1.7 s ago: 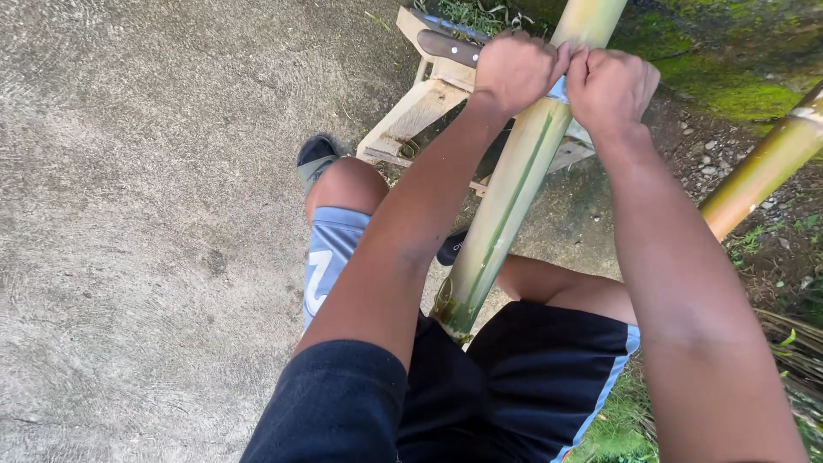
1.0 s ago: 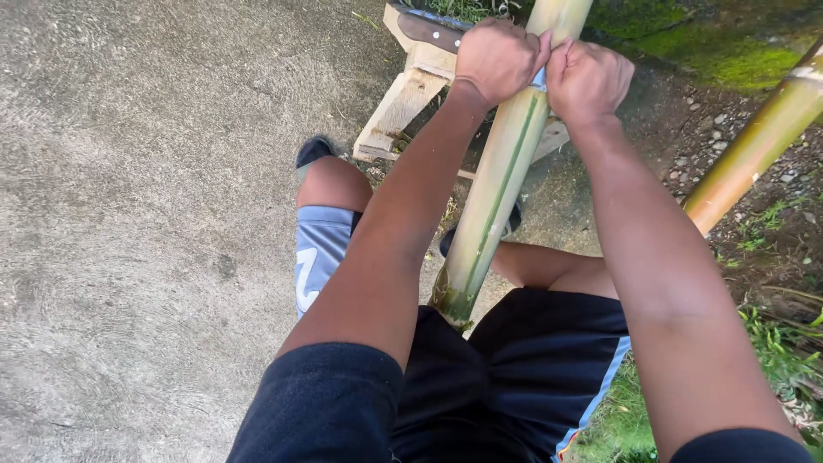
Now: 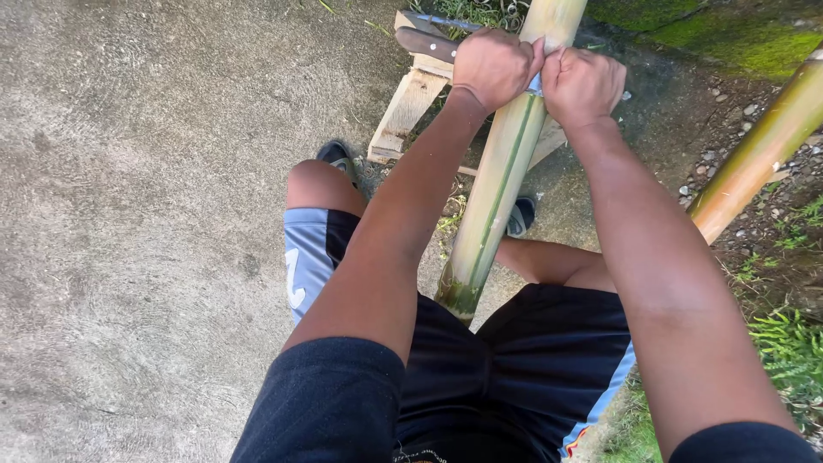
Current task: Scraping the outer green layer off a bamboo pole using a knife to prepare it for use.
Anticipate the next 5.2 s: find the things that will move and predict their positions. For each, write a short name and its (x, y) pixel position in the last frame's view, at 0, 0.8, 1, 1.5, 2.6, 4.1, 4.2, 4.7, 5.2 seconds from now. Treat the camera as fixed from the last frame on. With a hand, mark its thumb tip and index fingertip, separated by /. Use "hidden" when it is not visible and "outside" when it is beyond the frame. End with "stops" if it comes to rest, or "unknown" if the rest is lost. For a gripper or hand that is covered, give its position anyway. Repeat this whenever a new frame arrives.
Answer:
knife with brown wooden handle: (492, 69) (490, 111) (489, 124) (484, 164) (463, 261) (502, 44) (501, 44) (497, 58) (492, 80)
left hand: (543, 44)/(515, 67) (539, 92)/(511, 113) (537, 110)/(511, 128) (523, 160)/(505, 167) (495, 260)/(478, 265) (548, 26)/(524, 41) (547, 25)/(521, 40) (544, 36)/(517, 54) (530, 68)/(511, 78)
right hand: (556, 52)/(559, 76) (552, 96)/(551, 121) (553, 111)/(552, 136) (549, 154)/(548, 175) (518, 258)/(521, 275) (571, 24)/(570, 47) (568, 28)/(569, 51) (564, 39)/(563, 66) (558, 63)/(559, 86)

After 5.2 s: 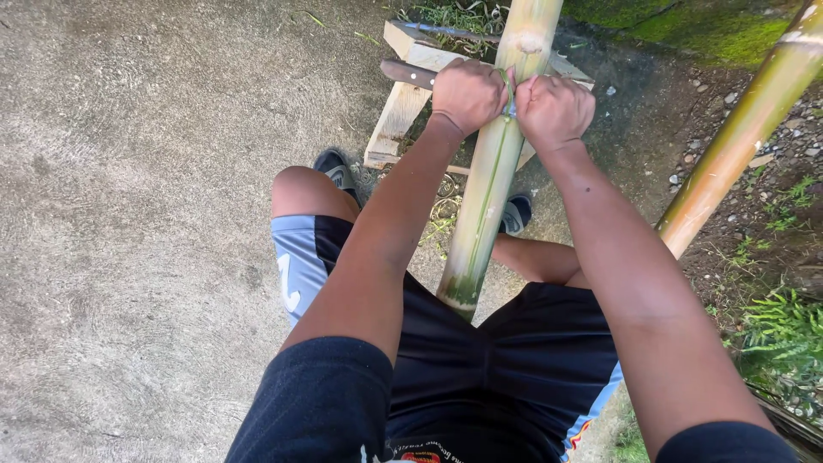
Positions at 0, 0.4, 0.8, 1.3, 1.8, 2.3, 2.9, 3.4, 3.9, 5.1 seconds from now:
knife with brown wooden handle: (469, 95) (469, 103) (465, 118) (464, 136) (466, 137) (465, 141) (456, 174) (467, 110) (461, 149) (465, 128)
left hand: (506, 81)/(488, 91) (505, 88)/(488, 99) (503, 107)/(485, 116) (504, 122)/(484, 135) (504, 126)/(484, 140) (506, 126)/(484, 145) (494, 159)/(475, 173) (505, 95)/(486, 110) (499, 134)/(480, 149) (503, 110)/(483, 129)
right hand: (532, 75)/(535, 97) (532, 81)/(534, 103) (530, 99)/(532, 120) (527, 119)/(529, 141) (526, 123)/(531, 145) (526, 128)/(528, 150) (508, 162)/(517, 182) (524, 88)/(529, 111) (518, 134)/(524, 153) (518, 109)/(524, 127)

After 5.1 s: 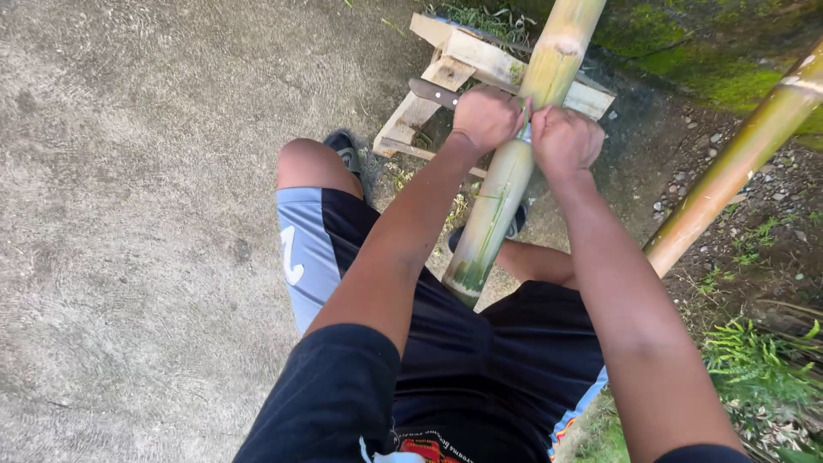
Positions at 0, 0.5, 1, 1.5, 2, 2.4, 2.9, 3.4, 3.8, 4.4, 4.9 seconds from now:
knife with brown wooden handle: (489, 117) (498, 81) (501, 57) (494, 85) (489, 116) (487, 135) (477, 160) (463, 200) (457, 219) (454, 165) (520, 195)
left hand: (529, 103)/(506, 121) (536, 66)/(513, 82) (544, 34)/(519, 54) (535, 69)/(512, 85) (528, 112)/(506, 125) (524, 125)/(506, 136) (512, 152)/(496, 160) (499, 189)/(482, 199) (495, 214)/(472, 224) (435, 146)/(456, 172) (421, 140)/(416, 129)
right hand: (545, 103)/(546, 123) (553, 66)/(558, 93) (562, 40)/(563, 62) (553, 75)/(556, 93) (546, 103)/(551, 125) (543, 123)/(549, 141) (533, 148)/(538, 167) (516, 191)/(521, 208) (511, 217)/(519, 234) (450, 239)/(469, 196) (497, 226)/(502, 215)

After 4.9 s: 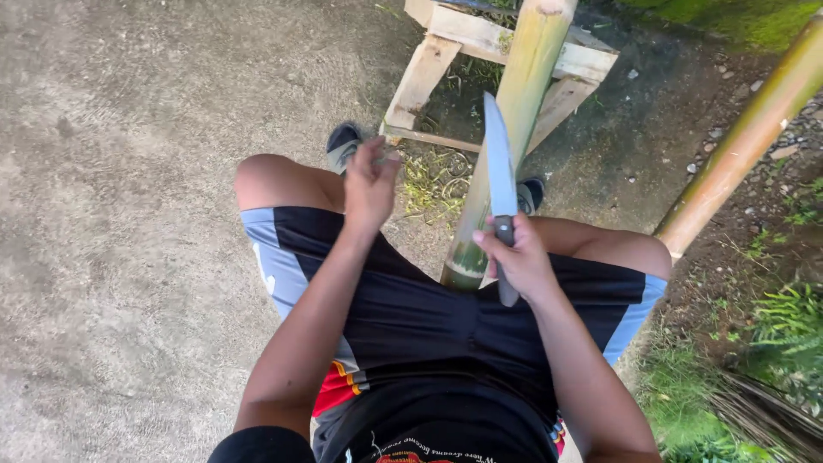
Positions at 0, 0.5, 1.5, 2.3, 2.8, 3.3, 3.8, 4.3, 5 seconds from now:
knife with brown wooden handle: (502, 199) (545, 232) (534, 226) (509, 265) (507, 266) (518, 238) (514, 261) (526, 215) (514, 251)
left hand: (392, 153)/(388, 141) (406, 132)/(404, 142) (420, 150)/(424, 148) (439, 199)/(461, 223) (438, 198)/(463, 222) (449, 165)/(473, 201) (450, 190)/(465, 219) (466, 143)/(481, 186) (451, 182)/(465, 219)
right hand: (479, 235)/(485, 221) (557, 271)/(559, 263) (529, 247)/(557, 253) (493, 269)/(530, 280) (494, 270)/(530, 282) (504, 240)/(542, 251) (500, 266)/(536, 276) (512, 223)/(548, 236) (502, 256)/(537, 269)

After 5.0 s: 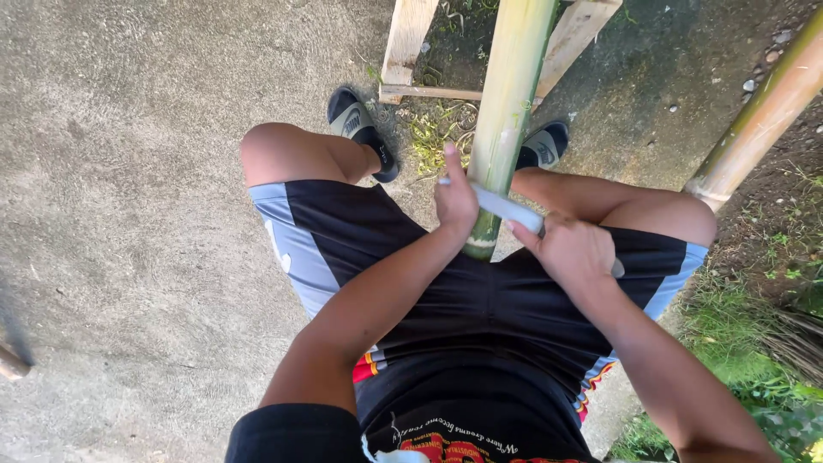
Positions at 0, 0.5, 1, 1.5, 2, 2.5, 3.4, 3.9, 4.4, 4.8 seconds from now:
knife with brown wooden handle: (527, 221) (529, 227) (536, 179) (528, 228) (527, 229) (532, 199) (539, 197) (542, 195) (531, 227) (538, 188)
left hand: (452, 151)/(473, 188) (444, 157)/(470, 185) (449, 104)/(481, 144) (454, 154)/(474, 194) (450, 154)/(474, 192) (448, 127)/(481, 167) (453, 121)/(486, 163) (462, 113)/(485, 134) (461, 147)/(486, 173) (464, 108)/(486, 149)
right hand: (513, 229)/(554, 239) (513, 232)/(556, 243) (514, 192)/(562, 204) (512, 235)/(554, 245) (511, 233)/(554, 241) (510, 210)/(557, 220) (512, 207)/(562, 219) (521, 199)/(569, 211) (515, 232)/(557, 245) (519, 196)/(560, 207)

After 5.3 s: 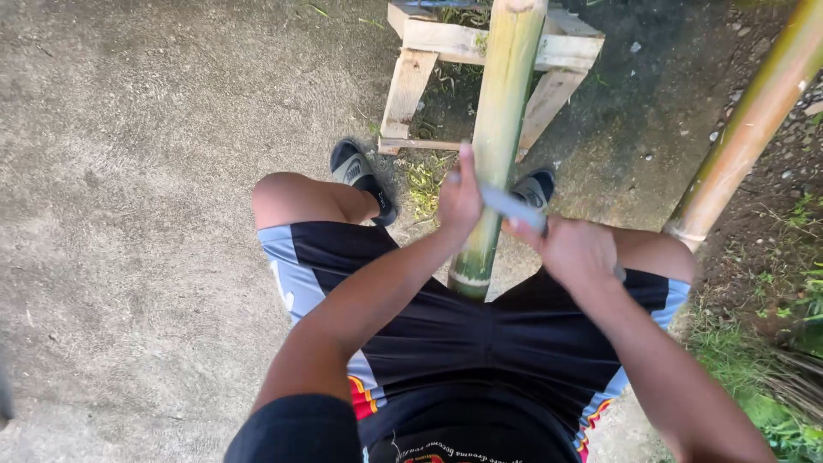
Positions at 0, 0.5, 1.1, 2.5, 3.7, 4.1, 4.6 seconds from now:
knife with brown wooden handle: (532, 220) (532, 204) (528, 241) (537, 174) (535, 153) (523, 219) (516, 245)
left hand: (465, 149)/(478, 181) (468, 130)/(473, 160) (464, 178)/(477, 203) (482, 97)/(487, 136) (483, 83)/(463, 109) (466, 158)/(453, 170) (451, 192)/(462, 207)
right hand: (514, 226)/(553, 238) (515, 213)/(555, 226) (510, 250)/(551, 262) (519, 184)/(556, 195) (521, 159)/(555, 177) (506, 229)/(545, 238) (496, 252)/(536, 255)

